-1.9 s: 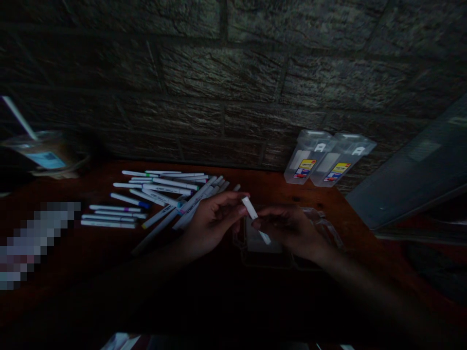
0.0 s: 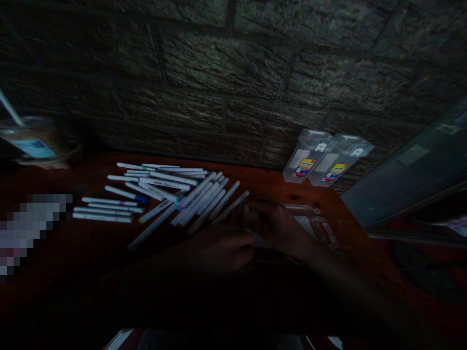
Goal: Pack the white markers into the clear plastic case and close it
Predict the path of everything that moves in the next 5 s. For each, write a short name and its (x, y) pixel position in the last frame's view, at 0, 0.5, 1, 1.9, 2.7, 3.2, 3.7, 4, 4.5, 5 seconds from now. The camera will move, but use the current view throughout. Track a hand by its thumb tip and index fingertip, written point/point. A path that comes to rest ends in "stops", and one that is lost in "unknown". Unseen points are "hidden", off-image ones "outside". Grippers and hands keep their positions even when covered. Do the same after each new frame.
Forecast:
white marker with purple band: (109, 201) (109, 201) (109, 201) (109, 201) (139, 188) (161, 177) (251, 190) (252, 199) (245, 197) (267, 207)
left hand: (253, 258)/(247, 259) (253, 261)/(246, 261) (259, 269)/(247, 253) (210, 197)/(220, 198) (129, 200)/(135, 203) (168, 186)/(172, 187) (254, 190)/(253, 184) (244, 190)/(245, 195) (243, 190)/(245, 192) (250, 200)/(261, 198)
right hand: (250, 223)/(238, 208) (253, 223)/(238, 209) (253, 220)/(242, 213) (267, 206)/(259, 204) (265, 207)/(254, 206) (266, 207)/(255, 205) (259, 208)/(253, 219) (258, 211)/(252, 216) (261, 207)/(254, 211) (261, 212)/(264, 221)

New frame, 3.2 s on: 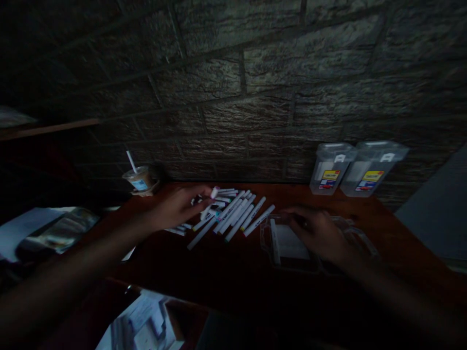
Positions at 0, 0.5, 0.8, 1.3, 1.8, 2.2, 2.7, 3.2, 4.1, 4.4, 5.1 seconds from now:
white marker with purple band: (207, 196) (271, 202) (272, 210) (267, 208) (284, 215) (284, 220) (285, 221) (279, 218) (264, 205) (263, 204) (266, 210)
left hand: (211, 202)/(213, 203) (272, 202)/(273, 198) (265, 202)/(267, 207) (263, 202)/(266, 204) (268, 210)/(278, 208) (265, 213)/(278, 211) (269, 219)/(277, 216) (275, 218)/(280, 216) (254, 196)/(256, 202) (253, 196)/(256, 201) (262, 207)/(262, 208)
right hand: (288, 217)/(278, 216) (279, 217)/(277, 228) (279, 220)/(274, 225) (282, 217)/(276, 220) (280, 220)/(285, 228) (282, 221)/(291, 233) (279, 225)/(288, 234) (277, 222)/(276, 222) (284, 213)/(277, 207) (283, 215)/(278, 208) (281, 217)/(282, 221)

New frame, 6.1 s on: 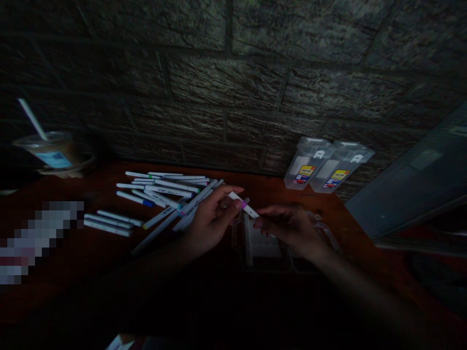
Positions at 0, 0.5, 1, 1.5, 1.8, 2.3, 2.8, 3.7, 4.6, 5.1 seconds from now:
white marker with purple band: (247, 208) (262, 230) (264, 229) (260, 229) (257, 230) (253, 234) (252, 234) (256, 245) stops
left hand: (242, 203)/(244, 193) (248, 212)/(248, 191) (249, 216)/(252, 213) (263, 276)/(259, 274) (256, 266)/(251, 270) (257, 268)/(252, 275) (258, 268)/(251, 269) (262, 259)/(252, 251) (132, 202)/(138, 207) (121, 217)/(125, 218)
right hand: (256, 224)/(252, 218) (255, 223)/(249, 204) (259, 213)/(257, 196) (255, 217)/(257, 204) (254, 218)/(252, 210) (254, 222)/(244, 216) (254, 223)/(245, 219) (263, 212)/(255, 210) stops

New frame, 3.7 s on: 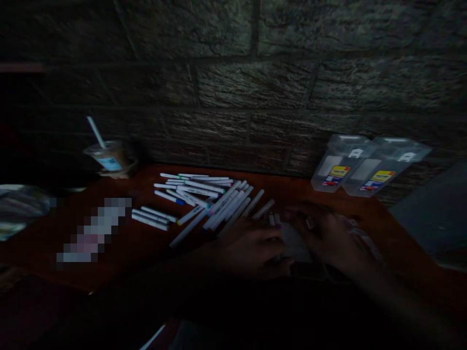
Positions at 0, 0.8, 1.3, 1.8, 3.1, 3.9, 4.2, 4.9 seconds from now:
white marker with thin dark ring: (158, 214) (158, 214) (158, 214) (148, 187) (294, 216) (297, 217) (297, 226) (300, 221)
left hand: (290, 262)/(279, 252) (167, 200)/(171, 205) (157, 212)/(160, 214) (165, 193)/(171, 193) (300, 229)/(299, 233) (277, 208)/(290, 206) (279, 212)/(292, 218) (283, 222)/(292, 211)
right hand: (289, 214)/(280, 212) (293, 213)/(282, 209) (292, 214)/(281, 209) (293, 213)/(280, 207) (297, 209)/(287, 217) (298, 218)/(302, 233) (299, 225)/(297, 236) (301, 220)/(306, 236)

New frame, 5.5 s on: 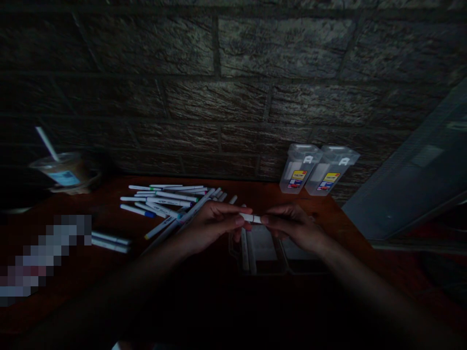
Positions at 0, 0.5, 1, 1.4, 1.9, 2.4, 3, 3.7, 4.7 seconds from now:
white marker with thin dark ring: (259, 220) (258, 223) (260, 219) (254, 220) (255, 217) (255, 218) (256, 223) (254, 224) (240, 207)
left hand: (245, 220)/(252, 211) (240, 213)/(250, 216) (245, 220)/(252, 211) (243, 212)/(246, 217) (244, 214)/(249, 213) (248, 222)/(248, 216) (248, 224)/(251, 224) (252, 227)/(253, 224) (233, 199)/(235, 205)
right hand: (260, 219)/(269, 234) (260, 222)/(263, 235) (261, 218)/(272, 234) (257, 222)/(251, 227) (258, 219)/(253, 225) (258, 220)/(255, 228) (251, 230)/(250, 230) (251, 232)/(251, 228) (262, 213)/(255, 210)

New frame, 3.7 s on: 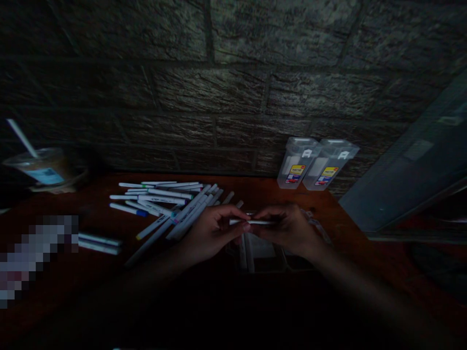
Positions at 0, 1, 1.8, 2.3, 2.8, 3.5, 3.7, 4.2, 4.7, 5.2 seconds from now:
white marker with thin dark ring: (252, 222) (238, 204) (237, 199) (246, 197) (251, 198) (253, 202) (251, 205) (252, 216) (250, 206) (248, 201)
left hand: (251, 225)/(251, 222) (229, 196)/(232, 202) (222, 188)/(226, 196) (225, 193)/(237, 190) (230, 200)/(241, 192) (236, 203)/(240, 199) (240, 208)/(240, 204) (246, 220)/(247, 219) (239, 204)/(240, 215) (230, 194)/(237, 197)
right hand: (249, 230)/(249, 226) (260, 210)/(253, 207) (262, 208)/(250, 200) (269, 195)/(266, 193) (272, 193)/(270, 193) (261, 204)/(259, 201) (258, 209)/(257, 206) (252, 223)/(252, 220) (258, 206)/(257, 204) (269, 194)/(258, 195)

